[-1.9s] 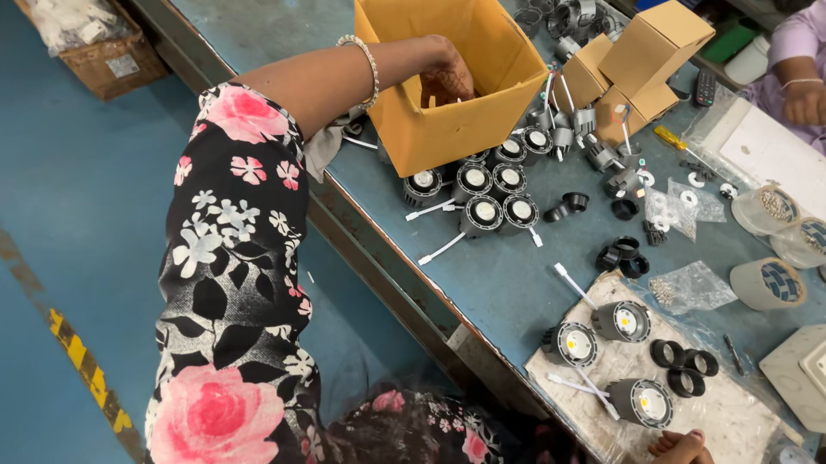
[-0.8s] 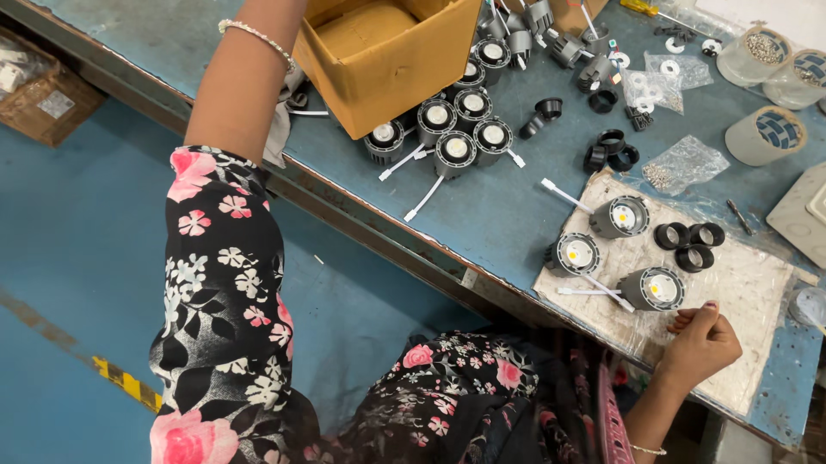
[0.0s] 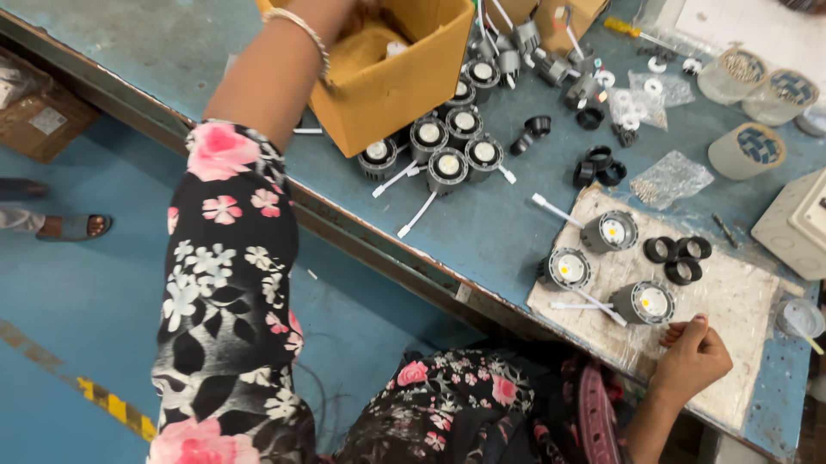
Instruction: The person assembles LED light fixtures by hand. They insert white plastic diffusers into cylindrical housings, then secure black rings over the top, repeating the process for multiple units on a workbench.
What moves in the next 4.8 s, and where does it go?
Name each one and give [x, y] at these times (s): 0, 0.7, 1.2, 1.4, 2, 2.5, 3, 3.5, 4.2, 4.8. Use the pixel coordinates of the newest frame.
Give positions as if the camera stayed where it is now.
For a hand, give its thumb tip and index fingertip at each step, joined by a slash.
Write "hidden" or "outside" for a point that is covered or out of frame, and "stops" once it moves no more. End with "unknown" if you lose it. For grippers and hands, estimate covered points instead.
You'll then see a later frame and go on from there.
left hand: [404, 77]/[412, 78] [416, 165]/[424, 162] [421, 186]/[429, 181] [401, 136]/[406, 138] [380, 123]/[394, 119] [363, 132]/[371, 121] [376, 154]/[373, 147] [397, 165]/[388, 159] [377, 167]/[361, 161] [421, 180]/[401, 172]
right hand: [703, 316]/[670, 329] [712, 410]/[677, 417] [697, 407]/[664, 414] [678, 384]/[646, 394] [654, 360]/[624, 371] [643, 366]/[616, 375] [642, 375]/[616, 384] [663, 372]/[636, 381] [684, 373]/[656, 381] [693, 387]/[668, 392]

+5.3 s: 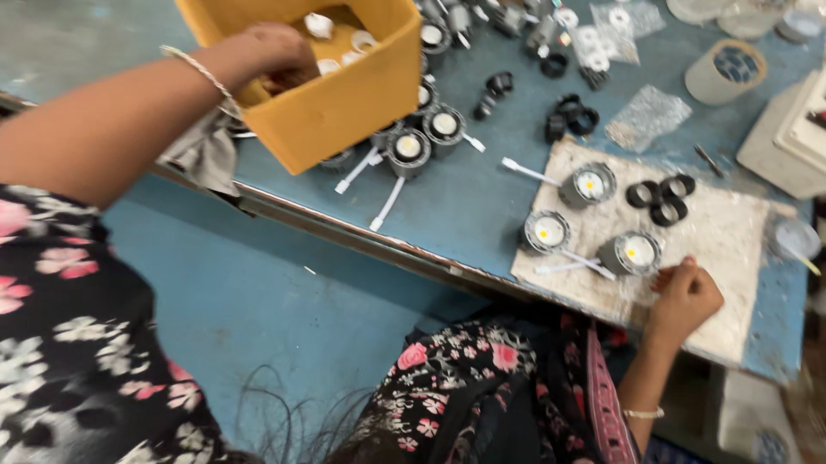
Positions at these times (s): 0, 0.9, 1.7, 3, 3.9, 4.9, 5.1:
open yellow cardboard box: [310, 75] [310, 75] [310, 75] [381, 106] [392, 137] [414, 129] [412, 132]
left hand: [321, 107]/[293, 88] [311, 76]/[287, 41] unknown
right hand: [691, 259]/[663, 276] [716, 221]/[685, 239] [719, 255]/[692, 264] [389, 149]/[378, 140] [411, 171]/[426, 151] [414, 181]/[457, 171] [415, 182]/[444, 173]

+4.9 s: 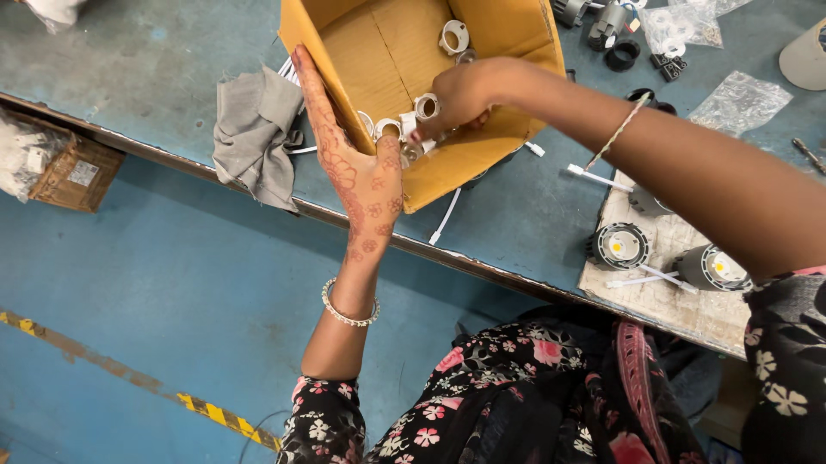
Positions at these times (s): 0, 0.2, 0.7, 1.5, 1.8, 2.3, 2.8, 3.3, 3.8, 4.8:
open yellow cardboard box: [423, 84] [422, 89] [413, 102] [376, 86] [385, 99] [407, 100] [395, 84] [349, 40] [336, 8] outside
gray LED housing with white lead: [619, 246] [619, 246] [619, 246] [619, 246] [619, 246] [619, 246] [619, 246] [619, 246] [619, 246] [598, 224]
bunch of white plastic holder rings: [403, 124] [403, 124] [403, 124] [403, 124] [403, 124] [403, 124] [388, 96] [371, 65] [688, 2] [726, 46]
left hand: [388, 126]/[304, 59] [385, 130]/[301, 60] [381, 154]/[306, 81] [350, 164]/[278, 89] [360, 158]/[280, 88] [362, 142]/[272, 64] [343, 132]/[253, 45] [311, 96]/[223, 3] [275, 30]/outside [622, 258]/[619, 183]
right hand: [417, 144]/[473, 131] [421, 146]/[458, 134] [431, 120]/[437, 119] [708, 175]/[698, 164] [695, 194]/[690, 171] [402, 168]/[362, 104] [359, 159]/[335, 131] [373, 99]/[359, 61] [692, 53]/[703, 36] [740, 141]/[756, 117]

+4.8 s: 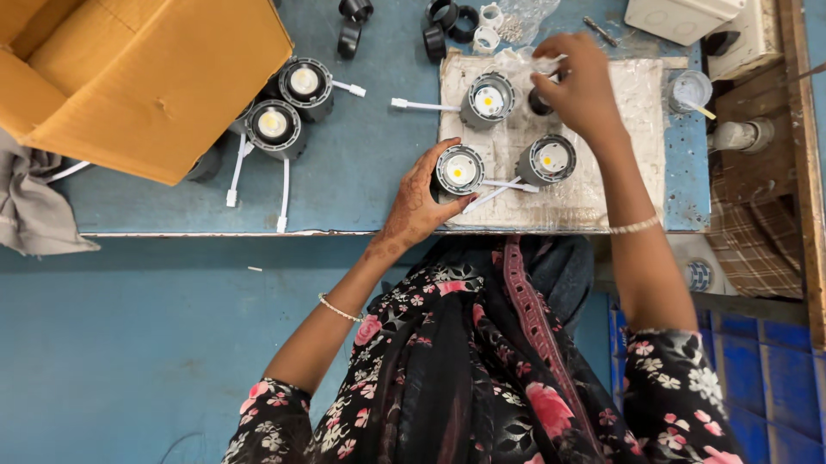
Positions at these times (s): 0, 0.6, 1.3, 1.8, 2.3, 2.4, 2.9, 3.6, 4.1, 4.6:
gray LED housing with white lead: [458, 171] [473, 171] [470, 157] [464, 146] [464, 146] [464, 146] [464, 146] [465, 148] [476, 153] [473, 153]
clear round plastic lens: [546, 64] [484, 162] [508, 141] [523, 144] [500, 144] [484, 144] [475, 151] [469, 154] [478, 166] [474, 165]
left hand: [474, 198]/[455, 140] [488, 197]/[471, 133] [486, 197]/[470, 135] [461, 189]/[455, 161] [464, 205]/[449, 96] [462, 202]/[430, 92] [450, 168]/[449, 111] [469, 163]/[470, 123] [478, 162]/[478, 137] [471, 161]/[471, 138]
right hand: [531, 79]/[535, 58] [483, 190]/[472, 151] [510, 165]/[506, 124] [530, 172]/[526, 128] [505, 168]/[500, 128] [492, 168]/[486, 127] [482, 171]/[471, 134] [484, 151]/[486, 130] [488, 165]/[484, 145] [480, 162]/[479, 146]

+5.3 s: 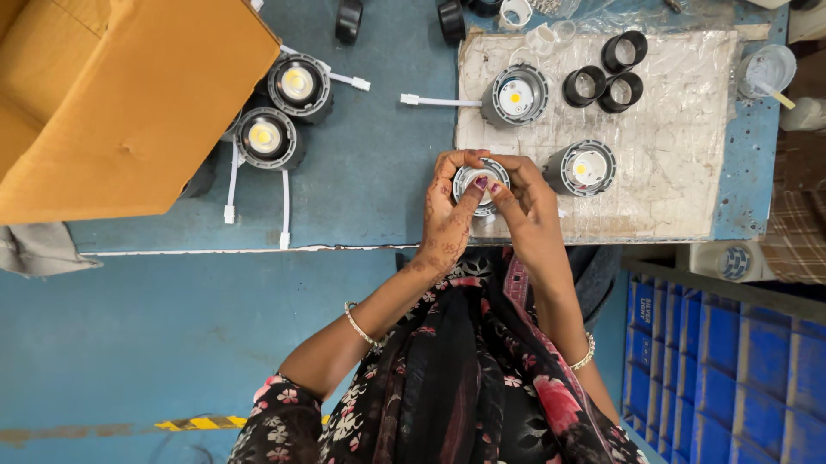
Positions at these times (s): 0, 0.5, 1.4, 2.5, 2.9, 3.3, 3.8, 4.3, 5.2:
gray LED housing with white lead: [480, 187] [461, 180] [468, 195] [483, 196] [493, 192] [493, 190] [474, 186] [369, 149] [309, 144]
gray LED housing with white lead: [582, 169] [582, 169] [582, 169] [582, 169] [582, 169] [582, 169] [582, 169] [582, 169] [518, 189]
clear round plastic lens: [481, 186] [463, 176] [466, 188] [482, 192] [492, 191] [492, 190] [475, 183] [370, 147] [308, 143]
left hand: [483, 182]/[478, 165] [470, 168]/[465, 155] [462, 200]/[463, 168] [475, 195]/[472, 157] [485, 191]/[489, 160] [482, 191]/[487, 158] [473, 173]/[470, 152] [365, 135]/[353, 118] [515, 214]/[521, 154]
right hand: [490, 186]/[485, 162] [482, 170]/[471, 150] [498, 176]/[475, 164] [489, 189]/[490, 169] [497, 188]/[502, 173] [498, 184]/[503, 173] [501, 169]/[498, 159] [544, 97]/[537, 72] [551, 182]/[556, 164]

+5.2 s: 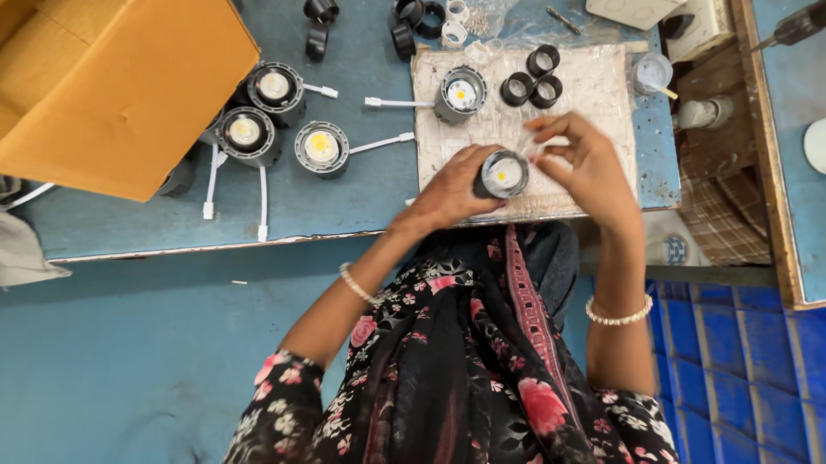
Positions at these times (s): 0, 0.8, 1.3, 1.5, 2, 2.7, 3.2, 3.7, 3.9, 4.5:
gray LED housing with white lead: [502, 174] [479, 177] [480, 175] [479, 175] [476, 174] [474, 171] [468, 170] [468, 171] [470, 174] [474, 181]
clear round plastic lens: [530, 146] [483, 172] [482, 171] [483, 172] [482, 175] [477, 175] stops
left hand: [501, 204]/[499, 147] [473, 216]/[476, 148] [474, 213]/[478, 146] [475, 212]/[480, 146] [472, 211]/[480, 143] [478, 168]/[485, 133] [473, 170]/[454, 144] [469, 175]/[444, 145] [471, 179]/[447, 151] [477, 202]/[471, 163]
right hand: [533, 160]/[536, 142] [485, 194]/[473, 153] [483, 188]/[477, 151] [494, 179]/[492, 155] [493, 173]/[492, 161] [488, 175]/[495, 143] [483, 174]/[503, 144] [481, 173]/[506, 149] [483, 179]/[508, 152] [511, 163]/[502, 162]

